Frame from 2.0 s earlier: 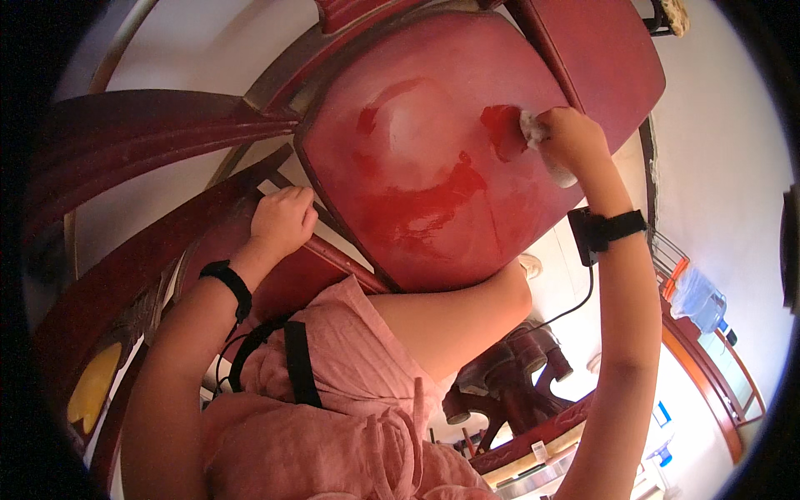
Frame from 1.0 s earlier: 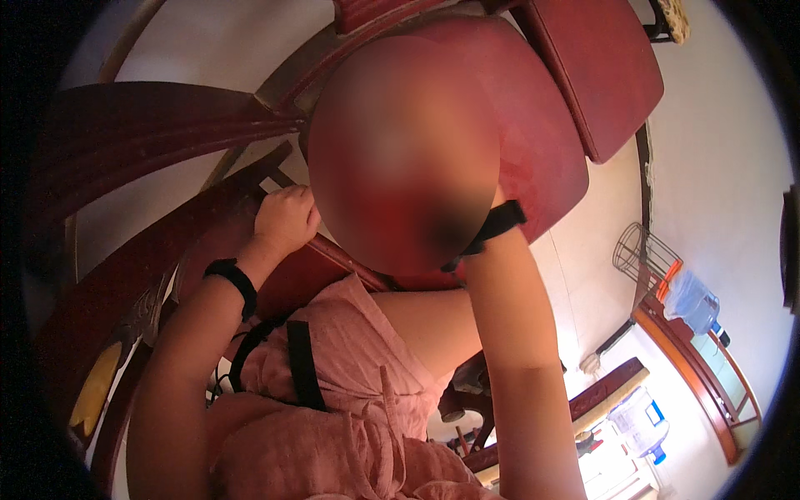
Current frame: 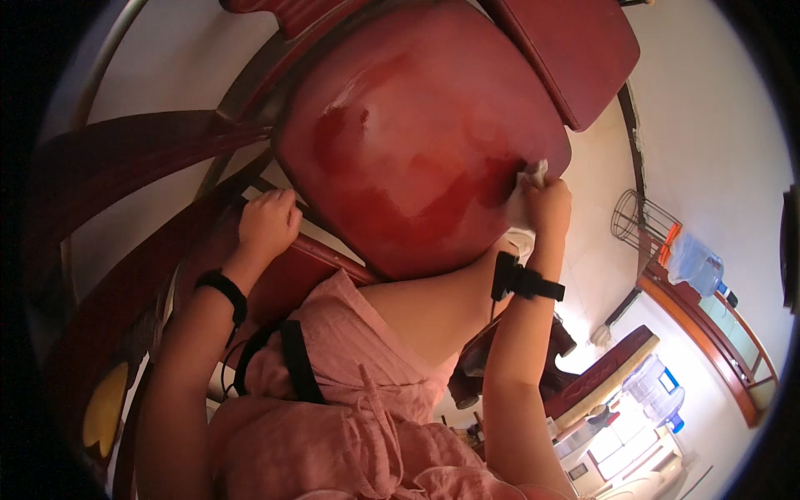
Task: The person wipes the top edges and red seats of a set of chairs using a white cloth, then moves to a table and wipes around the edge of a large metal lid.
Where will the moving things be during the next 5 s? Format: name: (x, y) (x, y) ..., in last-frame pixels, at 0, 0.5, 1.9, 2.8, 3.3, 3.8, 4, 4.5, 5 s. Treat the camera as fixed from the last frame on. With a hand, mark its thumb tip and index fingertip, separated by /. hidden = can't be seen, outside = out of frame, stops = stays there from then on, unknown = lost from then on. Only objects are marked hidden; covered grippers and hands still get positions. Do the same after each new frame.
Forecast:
white cloth: (528, 190) (471, 205) (494, 249) (465, 137) (438, 107) (407, 76) (270, 166) (557, 135) (286, 132)
left hand: (291, 208)/(287, 207) (291, 200)/(285, 199) outside (269, 197)/(267, 200) (259, 204)/(257, 207) (268, 209)/(266, 210) stops
right hand: (527, 174)/(536, 182) (489, 203)/(482, 188) (518, 254)/(516, 233) (470, 160)/(475, 145) (490, 169)/(492, 150) (427, 108)/(431, 85) (310, 175)/(290, 152) (560, 126)/(562, 126) (325, 138)/(301, 121)

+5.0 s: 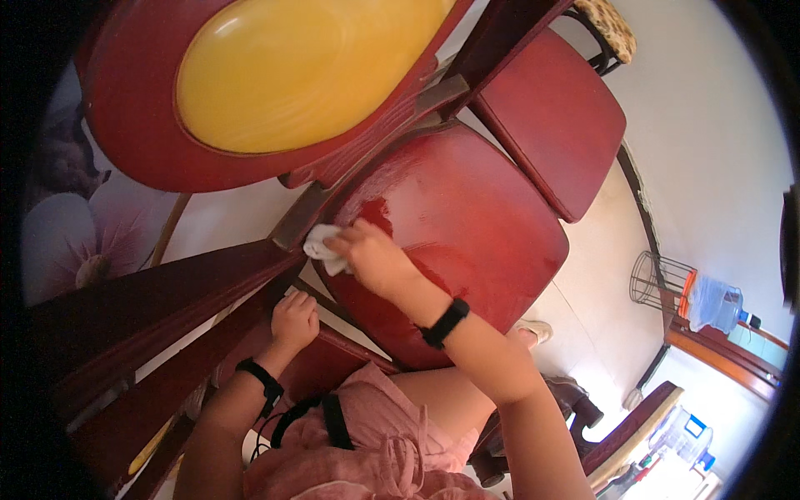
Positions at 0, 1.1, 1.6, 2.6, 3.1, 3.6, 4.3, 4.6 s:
white cloth: (326, 247) (458, 289) (482, 320) (474, 338) (419, 349) (538, 292) (414, 313) (552, 273)
left hand: (311, 310)/(309, 311) (306, 303)/(304, 306) (307, 298)/(304, 301) (312, 294)/(310, 295) (311, 295)/(308, 299) (313, 299)/(310, 300) (311, 303)/(310, 304) (313, 305)/(311, 306)
right hand: (358, 254)/(339, 239) (483, 306)/(472, 282) (484, 341)/(491, 321) (476, 362)/(484, 340) (415, 360)/(432, 340) (533, 296)/(537, 284) (434, 327)/(426, 303) (553, 270)/(557, 259)

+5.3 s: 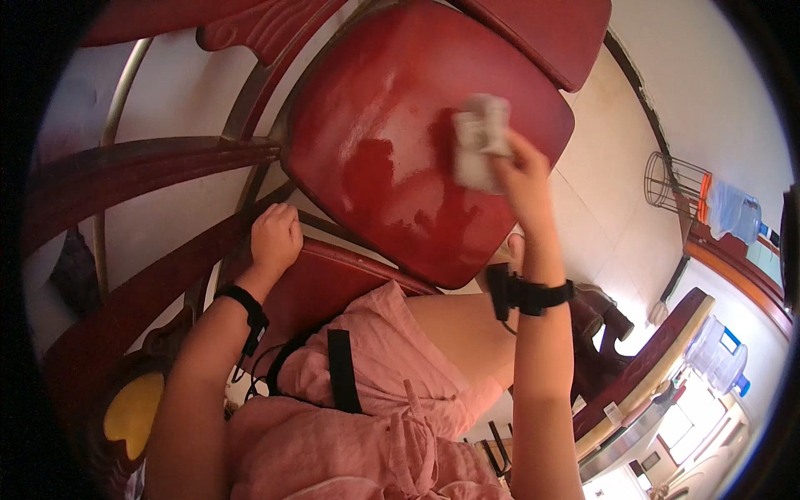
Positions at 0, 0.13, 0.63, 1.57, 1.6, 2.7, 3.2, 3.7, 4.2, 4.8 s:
white cloth: (481, 142) (542, 178) (323, 228) (433, 168) (433, 168) (433, 168) (433, 168) (433, 168) (420, 156) (470, 154)
left hand: (293, 218)/(291, 223) (296, 216)/(295, 220) (271, 218)/(275, 222) (400, 247)/(417, 235) (399, 248)/(418, 233) (396, 254)/(423, 222) (400, 264)/(418, 241) (409, 261)/(423, 248) (326, 224)/(327, 227) (309, 218)/(306, 220)
right hand: (493, 159)/(490, 137) (544, 184)/(546, 170) (347, 233)/(344, 217) (403, 198)/(415, 164) (403, 198)/(415, 165) (394, 197)/(408, 158) (398, 199)/(410, 161) (406, 198)/(419, 163) (411, 185)/(418, 166) (471, 151)/(484, 152)

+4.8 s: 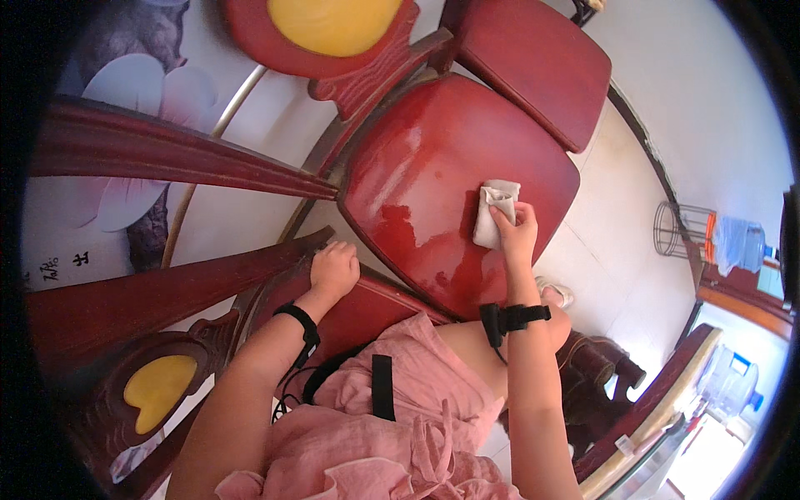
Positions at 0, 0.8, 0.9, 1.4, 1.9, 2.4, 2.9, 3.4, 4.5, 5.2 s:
white cloth: (495, 211) (339, 141) (323, 162) (335, 176) (320, 172) (417, 119) (433, 57) (431, 70) (400, 79) (410, 113)
right hand: (496, 209)/(506, 210) (369, 155)/(346, 129) (354, 164)/(333, 145) (367, 185)/(343, 169) (352, 181)/(324, 161) (439, 137)/(425, 107) (447, 64)/(439, 50) (446, 86)/(442, 71) (408, 87)/(412, 71) (417, 123)/(413, 102)

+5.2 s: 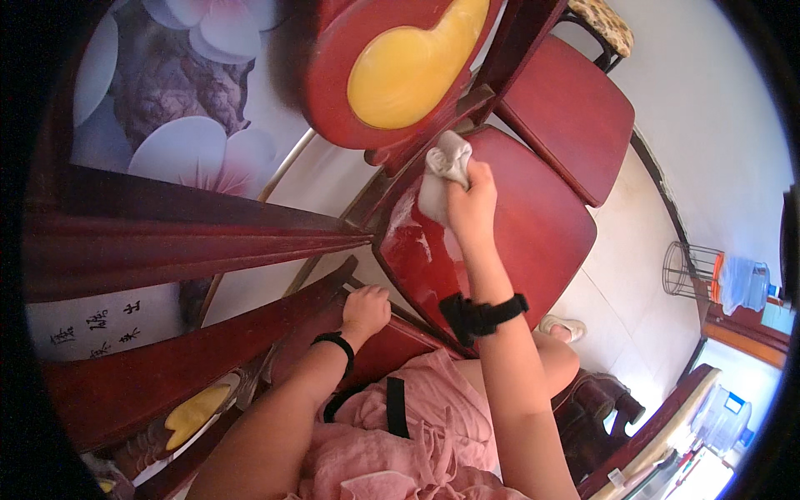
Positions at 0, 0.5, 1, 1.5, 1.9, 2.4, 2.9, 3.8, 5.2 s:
white cloth: (444, 172) (379, 199) (467, 119) (401, 223) (571, 345) (575, 374) (600, 477) (663, 424) (671, 409)
left hand: (383, 300)/(380, 300) (383, 303)/(380, 303) (383, 303)/(381, 301) (384, 301)/(382, 300) (377, 297)/(373, 298) (355, 422)/(362, 415) (393, 476)/(397, 472) (472, 457)/(474, 453) (461, 468)/(465, 465)
right hand: (449, 180)/(446, 160) (395, 221)/(382, 173) (476, 137)/(478, 115) (423, 232)/(420, 214) (575, 352)/(583, 334) (583, 382)/(582, 367) (600, 486)/(600, 467) (669, 424)/(666, 412) (676, 402)/(673, 391)

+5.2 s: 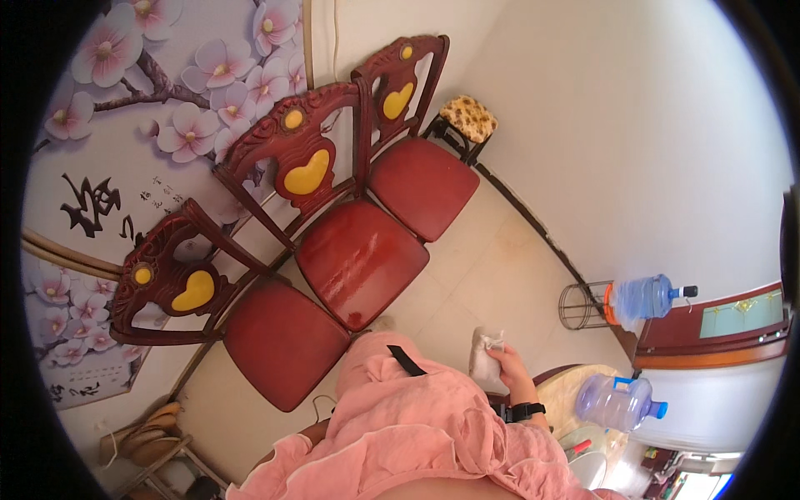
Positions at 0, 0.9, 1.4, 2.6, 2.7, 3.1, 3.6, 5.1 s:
white cloth: (488, 359) (466, 392) (453, 448) outside outside outside outside outside
left hand: (338, 408)/(343, 410) (245, 405)/(249, 408) (201, 387)/(204, 384) unknown
right hand: (488, 351)/(486, 345) (467, 388)/(468, 380) (454, 446)/(462, 438) outside outside outside outside outside

